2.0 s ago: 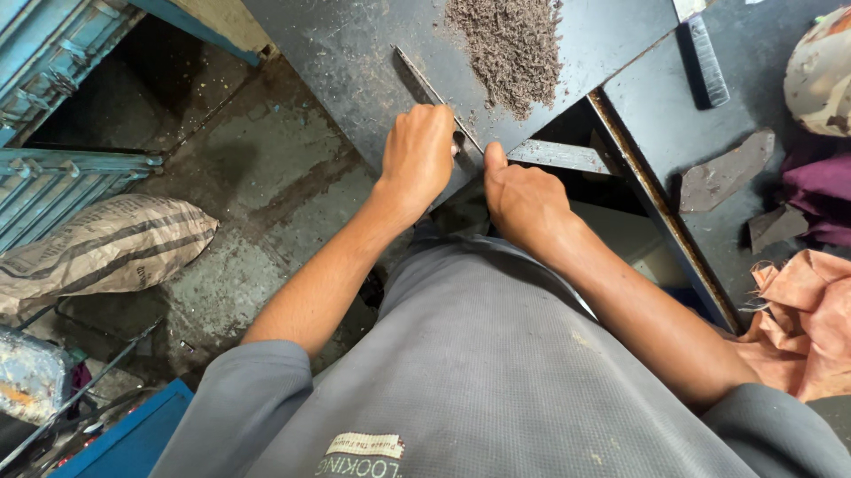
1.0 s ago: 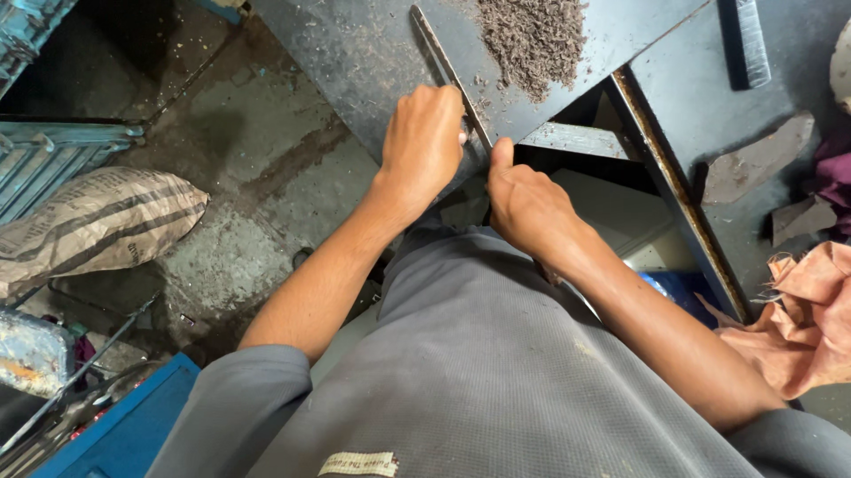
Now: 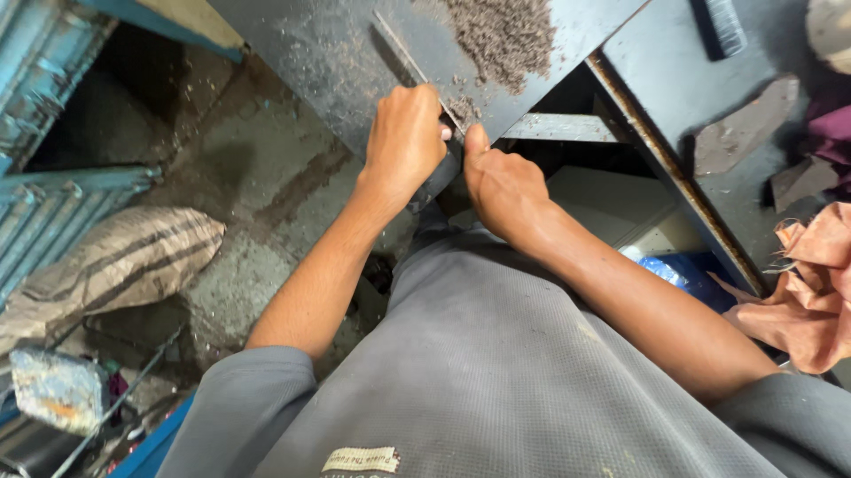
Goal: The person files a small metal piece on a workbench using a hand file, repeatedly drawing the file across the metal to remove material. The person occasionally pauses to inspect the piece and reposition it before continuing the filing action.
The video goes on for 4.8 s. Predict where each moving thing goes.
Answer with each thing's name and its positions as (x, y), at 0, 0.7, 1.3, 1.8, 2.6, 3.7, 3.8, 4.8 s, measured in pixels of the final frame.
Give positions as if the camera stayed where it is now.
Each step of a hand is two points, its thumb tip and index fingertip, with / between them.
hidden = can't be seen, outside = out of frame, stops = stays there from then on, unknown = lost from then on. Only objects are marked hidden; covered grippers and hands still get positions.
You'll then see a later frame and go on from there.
long serrated knife: (424, 82) (433, 96) (438, 104) (450, 95) (441, 109) (424, 89) (424, 86) (432, 92)
left hand: (442, 126)/(431, 121) (443, 129)/(427, 118) (448, 136)/(428, 121) (451, 143)/(421, 131) (433, 125)/(439, 127) (436, 124)/(440, 129) (440, 127)/(441, 128) (441, 136)/(439, 138)
right hand: (483, 170)/(483, 149) (489, 164)/(492, 153) (507, 187)/(504, 161) (512, 184)/(515, 151) (507, 183)/(502, 162) (498, 169)/(497, 154) (492, 162)/(490, 143) (496, 182)/(495, 162)

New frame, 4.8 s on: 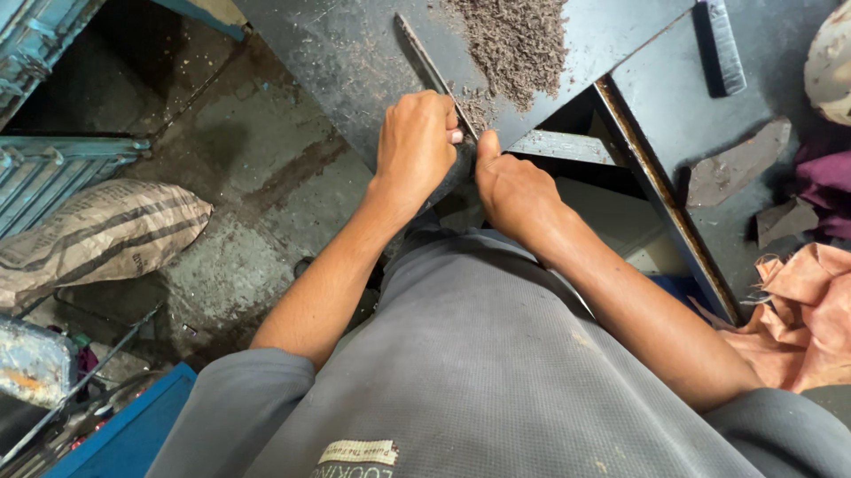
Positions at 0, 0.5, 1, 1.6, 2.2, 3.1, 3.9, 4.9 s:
long serrated knife: (443, 84) (447, 77) (451, 91) (422, 106) (472, 62) (485, 30) (428, 99) (412, 54)
small dark brown piece: hidden (462, 127) (410, 111) (373, 121) (360, 112) (360, 113) (348, 113) (303, 130)
left hand: (449, 127)/(447, 129) (449, 132)/(444, 131) (423, 130)/(405, 105) (376, 123)/(366, 116) (359, 121)/(345, 113) (361, 122)/(351, 117) (347, 120)/(337, 118) (304, 140)/(295, 136)
right hand: (495, 179)/(497, 159) (505, 173)/(503, 141) (469, 159)/(504, 133) (480, 169)/(485, 155) (533, 129)/(536, 115) (550, 87)/(555, 76) (487, 159)/(492, 145) (458, 114)/(465, 112)

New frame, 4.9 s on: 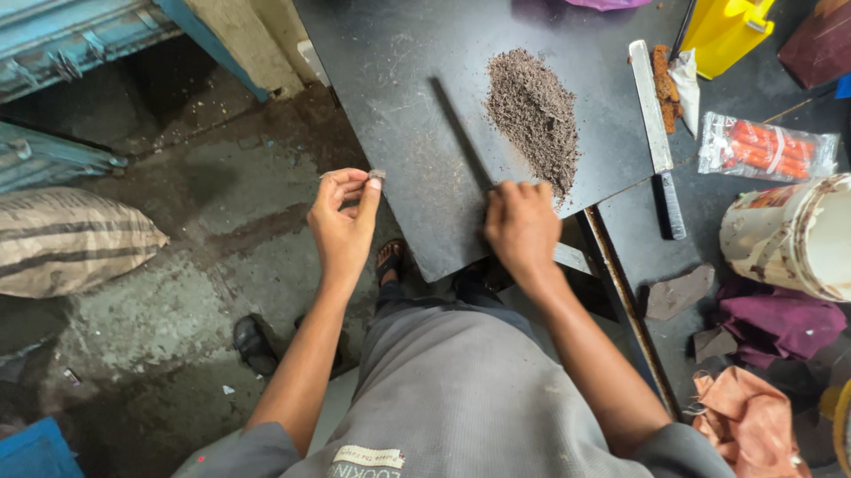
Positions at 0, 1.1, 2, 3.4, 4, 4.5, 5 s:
long serrated knife: (471, 143) (499, 175) (496, 186) (465, 184) (459, 181) (457, 177) (451, 169)
small dark brown piece: (376, 174) (480, 193) (472, 200) (473, 204) (472, 209) (468, 209) (465, 208)
left hand: (375, 182)/(365, 177) (471, 202)/(471, 175) (466, 217)/(469, 212) (460, 200)/(470, 197) (453, 206)/(467, 205) (455, 201)/(460, 202) (456, 204)/(457, 203)
right hand: (495, 194)/(500, 194) (529, 239)/(538, 221) (525, 241)/(542, 229) (511, 255)/(511, 243) (502, 255)/(503, 241) (502, 256)/(503, 243) (493, 244)/(495, 231)

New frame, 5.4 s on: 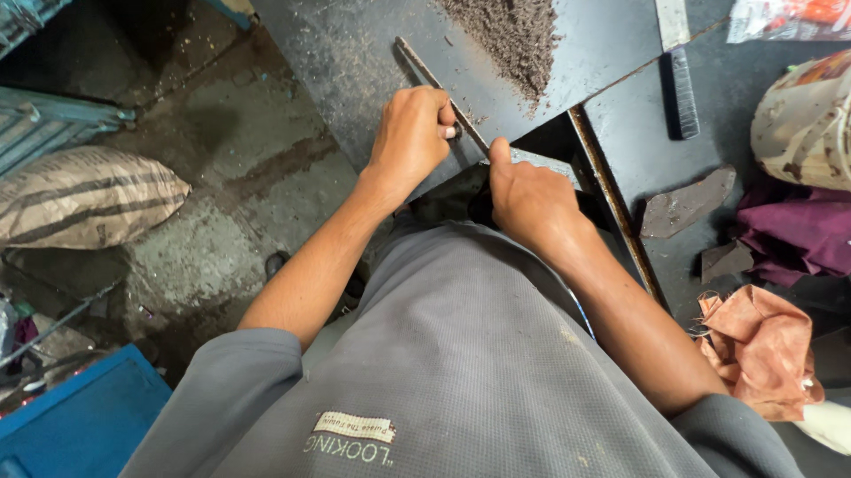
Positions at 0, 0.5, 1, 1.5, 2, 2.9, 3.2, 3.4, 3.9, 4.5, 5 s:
long serrated knife: (449, 101) (438, 93) (434, 82) (447, 90) (435, 83) (467, 84) (467, 92) (464, 88) (457, 96) (457, 98) (451, 84)
left hand: (441, 125)/(443, 123) (434, 122)/(439, 117) (438, 127)/(443, 121) (443, 119)/(445, 117) (443, 117)/(441, 116) (445, 130)/(450, 111) (448, 126)/(443, 112) (450, 123)/(446, 112) (444, 116)/(443, 114) (455, 122)/(453, 118) (457, 116)/(453, 117)
right hand: (509, 192)/(508, 164) (500, 180)/(502, 167) (488, 172)/(490, 156) (501, 188)/(500, 164) (488, 165)/(492, 151) (522, 180)/(524, 150) (508, 197)/(513, 163) (506, 184)/(509, 161) (504, 197)/(507, 172) (510, 187)/(511, 166) (503, 172)/(507, 158)

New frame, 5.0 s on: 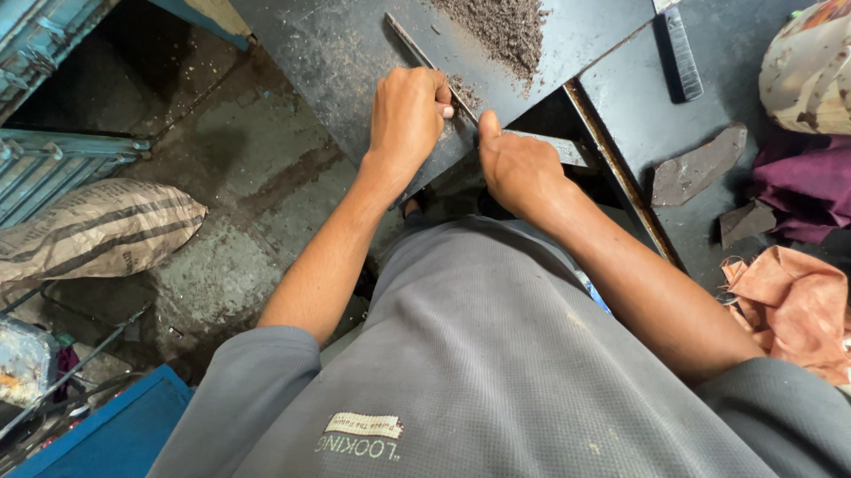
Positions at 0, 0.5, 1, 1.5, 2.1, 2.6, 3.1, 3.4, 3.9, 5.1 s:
left hand: (444, 101)/(441, 101) (446, 95)/(446, 96) (449, 105)/(441, 100) (447, 94)/(450, 84) (434, 102)/(441, 101) (445, 113)/(437, 114) (452, 111)/(446, 116) (448, 97)/(447, 89) (459, 91)/(450, 95) (458, 101)/(449, 113)
right hand: (497, 152)/(500, 137) (493, 150)/(495, 132) (503, 155)/(502, 125) (502, 165)/(503, 130) (497, 154)/(495, 124) (489, 155)/(487, 123) (493, 151)/(492, 121) (502, 163)/(502, 127) (495, 153)/(494, 123) (492, 154)/(492, 130)

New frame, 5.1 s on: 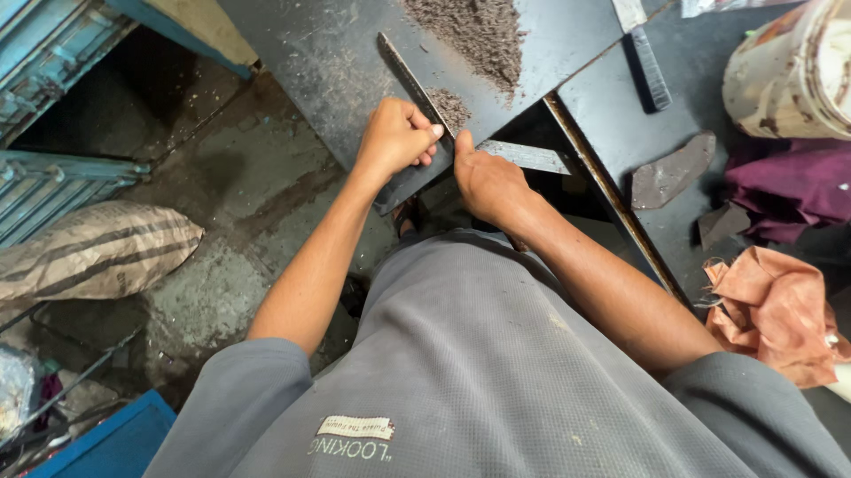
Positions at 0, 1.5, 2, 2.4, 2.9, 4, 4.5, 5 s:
long serrated knife: (420, 89) (428, 95) (424, 104) (417, 100) (417, 101) (433, 87) (420, 103) (424, 106)
left hand: (438, 127)/(430, 138) (449, 135)/(440, 135) (440, 141)/(436, 145) (438, 135)/(436, 139) (434, 136)/(429, 140) (434, 142)/(434, 134) (439, 140)/(430, 134) (427, 145)/(426, 142)
right hand: (471, 176)/(471, 154) (489, 173)/(487, 155) (483, 177)/(483, 161) (477, 175)/(477, 160) (475, 175)/(474, 159) (475, 165)/(492, 146) (479, 184)/(477, 161) (475, 180)/(482, 165)

